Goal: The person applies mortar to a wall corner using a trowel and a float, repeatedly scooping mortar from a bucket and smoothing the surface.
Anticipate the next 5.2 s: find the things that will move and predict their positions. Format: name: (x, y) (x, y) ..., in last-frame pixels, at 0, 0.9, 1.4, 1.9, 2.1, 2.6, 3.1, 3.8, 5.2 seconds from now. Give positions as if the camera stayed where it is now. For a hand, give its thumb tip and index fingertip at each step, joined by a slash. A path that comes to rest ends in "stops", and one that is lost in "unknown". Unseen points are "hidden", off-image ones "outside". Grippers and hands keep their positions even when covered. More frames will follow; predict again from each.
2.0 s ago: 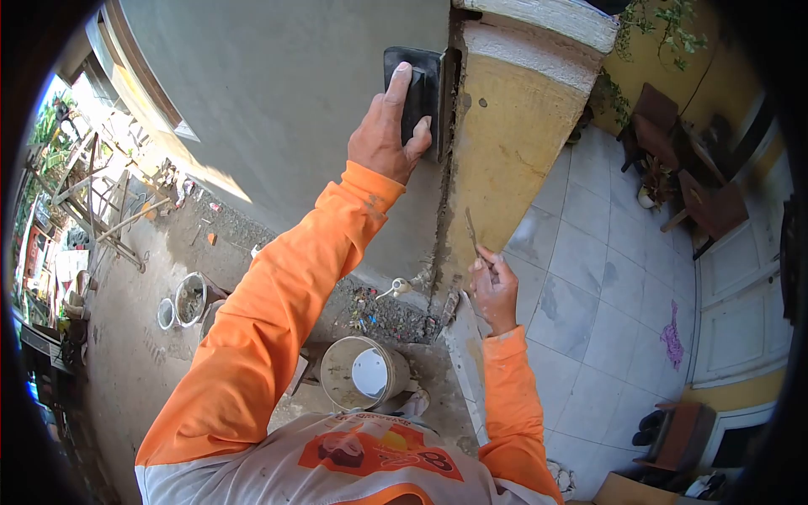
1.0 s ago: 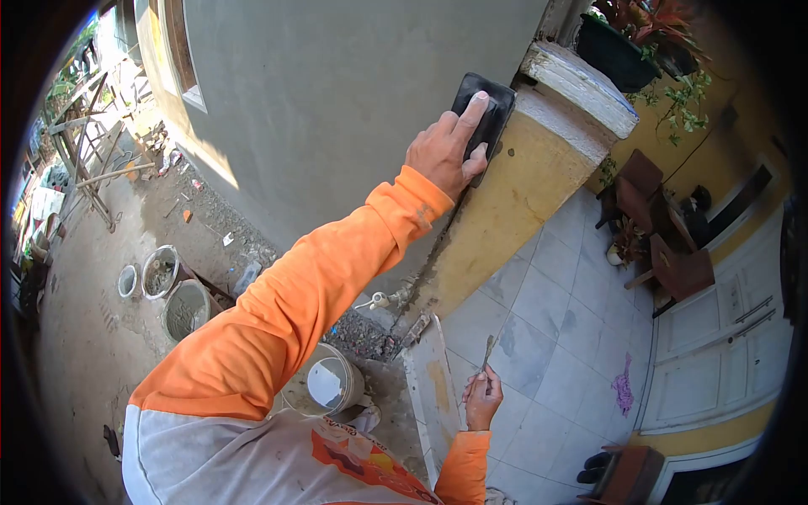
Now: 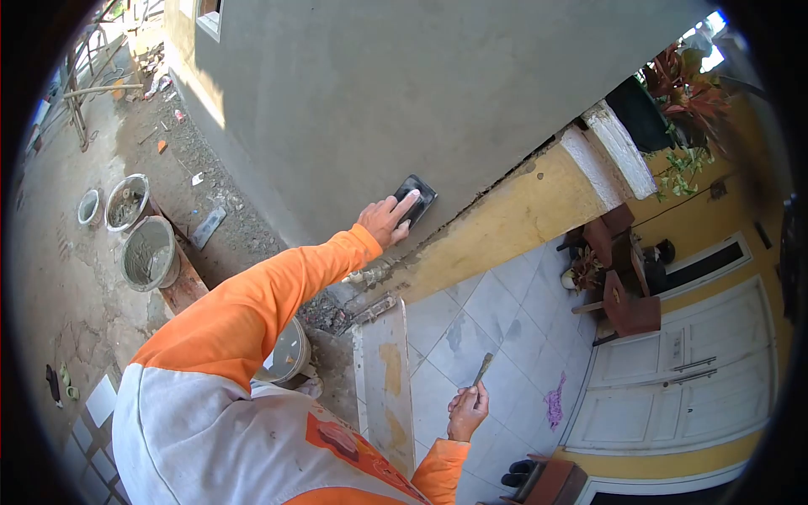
black rectangular plastering float: (412, 203) (375, 290) (281, 251) (218, 272) (193, 252) (203, 249) (229, 251) (253, 251) (400, 211)
small wooden-handled scraper trowel: (480, 377) (436, 310) (359, 339) (229, 275) (255, 314) (246, 233) (254, 286) (301, 291) (357, 375)
left hand: (412, 218)/(427, 187) (358, 272)/(385, 262) (248, 237)/(284, 233) (219, 270)/(231, 252) (188, 256)/(200, 236) (187, 236)/(220, 211) (219, 241)/(234, 219) (237, 234)/(269, 219) (388, 217)/(399, 185)
right hand: (473, 385)/(476, 377) (433, 327)/(436, 311) (349, 341)/(353, 324) (236, 272)/(226, 269) (263, 314)/(253, 313) (253, 239)/(258, 236) (249, 291)/(248, 296) (307, 295)/(307, 292) (366, 378)/(359, 372)

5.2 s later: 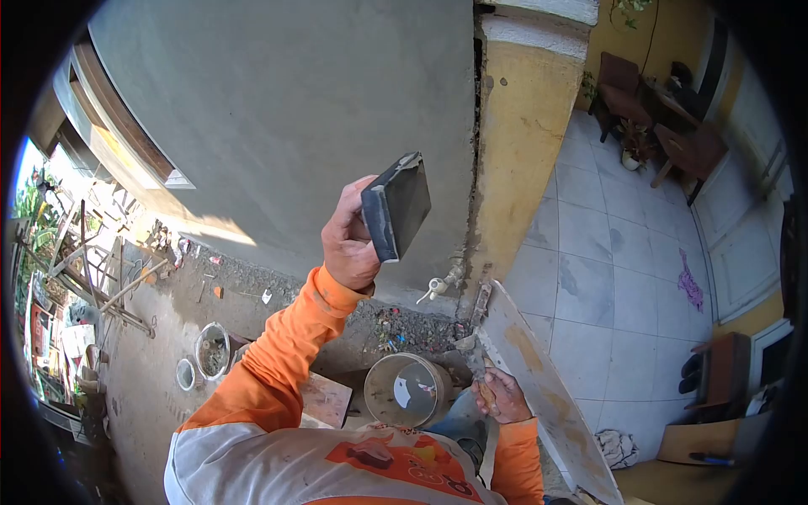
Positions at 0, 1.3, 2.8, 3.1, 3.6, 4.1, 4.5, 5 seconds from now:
black rectangular plastering float: (398, 207) (450, 144) (442, 177) (446, 120) (407, 290) (397, 308) (390, 300) (402, 223)
small wooden-handled scraper trowel: (480, 375) (490, 366) (500, 368) (488, 355) (483, 303) (456, 313) (449, 344) (480, 360)
left hand: (391, 220)/(380, 187) (460, 151)/(449, 121) (451, 191)/(436, 162) (455, 134)/(443, 105) (383, 272)/(405, 249) (368, 292)/(392, 265) (361, 284)/(382, 256) (377, 220)/(387, 193)
right hand: (489, 374)/(481, 372) (496, 363)/(489, 364) (508, 370)/(500, 370) (497, 355)/(493, 357) (485, 311)/(481, 300) (458, 324)/(456, 310) (456, 351)/(453, 334) (481, 366)/(478, 359)

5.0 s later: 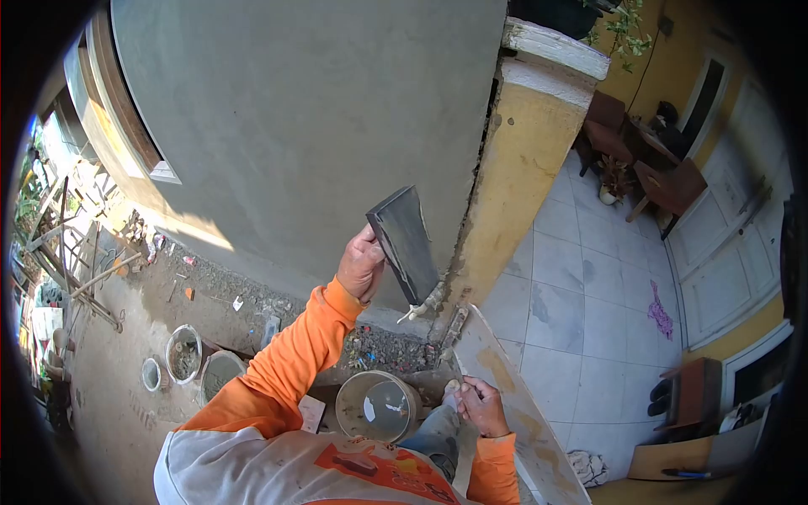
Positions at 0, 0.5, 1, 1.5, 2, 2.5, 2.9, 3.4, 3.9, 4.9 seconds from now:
black rectangular plastering float: (404, 245) (332, 210) (395, 204) (457, 102) (436, 153) (451, 138) (475, 56) (463, 83) (451, 165) (413, 294)
small wooden-handled scraper trowel: (462, 379) (454, 385) (456, 389) (473, 367) (483, 359) (480, 365) (486, 358) (487, 359) (496, 377) (479, 336)
left hand: (382, 240)/(390, 215) (290, 254)/(301, 214) (359, 216)/(356, 173) (462, 119)/(455, 69) (443, 172)/(434, 131) (460, 163)/(452, 123) (486, 92)/(475, 44) (476, 113)/(462, 64) (457, 192)/(449, 151) (394, 289)/(416, 256)
right hand: (464, 384)/(460, 377) (463, 374)/(460, 366) (466, 382)/(465, 374) (473, 371)/(468, 367) (485, 362)/(479, 358) (482, 369)/(478, 363) (487, 364)/(484, 359) (488, 363)/(484, 361) (494, 382)/(492, 377) (482, 344)/(477, 334)

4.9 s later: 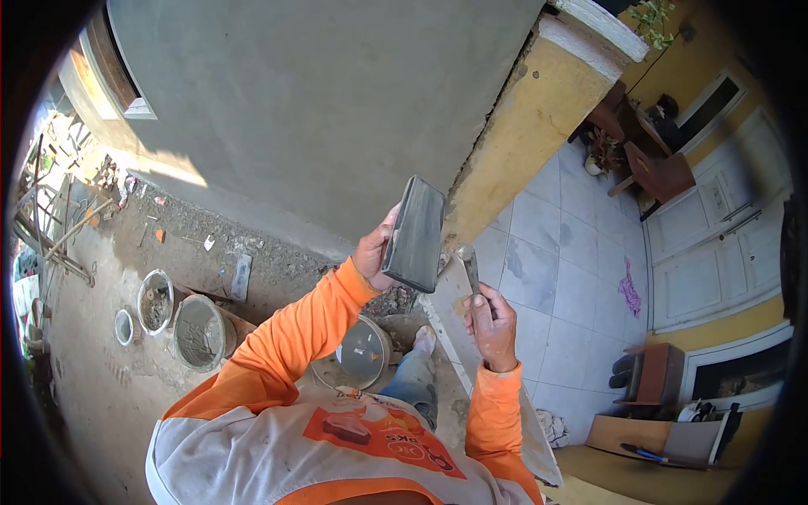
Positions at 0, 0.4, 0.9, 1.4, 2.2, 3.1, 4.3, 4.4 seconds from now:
black rectangular plastering float: (414, 235) (402, 247) (394, 234) (387, 237) (443, 144) (462, 102) (426, 181) (418, 198)
small wooden-handled scraper trowel: (476, 285) (462, 286) (450, 303) (450, 297) (474, 319) (485, 319) (487, 317) (495, 323)
left hand: (395, 228)/(418, 194) (382, 242)/(408, 204) (365, 229)/(396, 202) (359, 231)/(391, 208) (407, 140)/(422, 117) (464, 118)/(474, 83) (427, 193)/(430, 167) (418, 210)/(421, 184)
right hand: (480, 294)/(474, 283) (463, 295)/(459, 278) (458, 314)/(455, 299) (460, 305)/(454, 290) (474, 325)/(472, 316) (483, 324)/(480, 317) (487, 324)/(484, 317) (493, 327)/(492, 321)

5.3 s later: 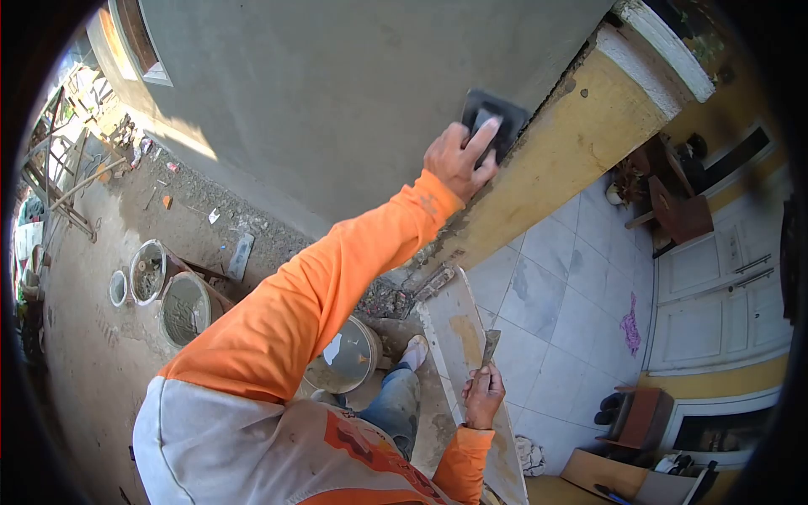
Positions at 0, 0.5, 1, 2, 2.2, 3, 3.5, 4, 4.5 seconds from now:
black rectangular plastering float: (489, 130) (327, 301) (189, 341) (164, 348) (165, 349) (164, 347) (179, 372) (178, 379) (239, 437)
small wooden-handled scraper trowel: (486, 361) (411, 334) (261, 362) (166, 312) (167, 336) (210, 377) (188, 347) (185, 366) (168, 301)
left hand: (488, 152)/(495, 119) (305, 293)/(333, 284) (171, 345)/(185, 328) (147, 354)/(155, 323) (149, 354)/(154, 329) (152, 354)/(146, 323) (177, 380)/(165, 351) (175, 388)/(161, 362) (236, 446)/(224, 437)
right hand: (485, 365)/(484, 357) (415, 341)/(408, 326) (271, 364)/(252, 355) (168, 312)/(169, 305) (168, 330)/(168, 325) (201, 365)/(211, 373) (185, 341)/(192, 352) (178, 352)/(185, 364) (171, 312)/(170, 303)

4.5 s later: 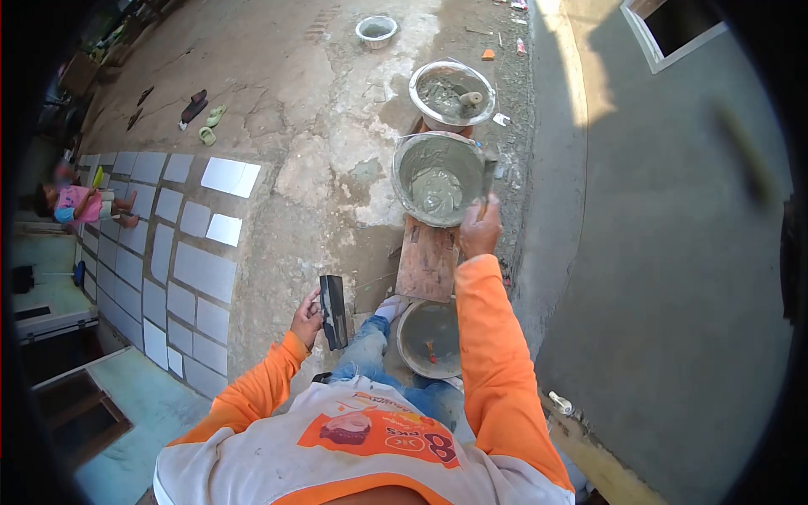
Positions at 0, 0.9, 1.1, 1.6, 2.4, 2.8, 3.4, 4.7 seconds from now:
black rectangular plastering float: (333, 312) (371, 271) (404, 269) (486, 293) (548, 382) (554, 381) (564, 415) (591, 490)
small wooden-handled scraper trowel: (485, 193) (479, 280) (479, 280) (540, 361) (573, 422) (534, 446) (531, 481) outside
left hand: (320, 314)/(318, 287) (355, 270)/(367, 256) (384, 258)/(409, 257) (467, 271)/(499, 282) (554, 374)/(571, 350) (562, 374)/(578, 350) (574, 412)/(589, 385) (583, 492)/(595, 483)
right hand: (474, 203)/(481, 194) (481, 291)/(481, 277) (480, 295)/(480, 277) (546, 376)/(546, 355) (569, 432)/(583, 414) (535, 463)/(542, 447) (519, 495)/(526, 481) outside

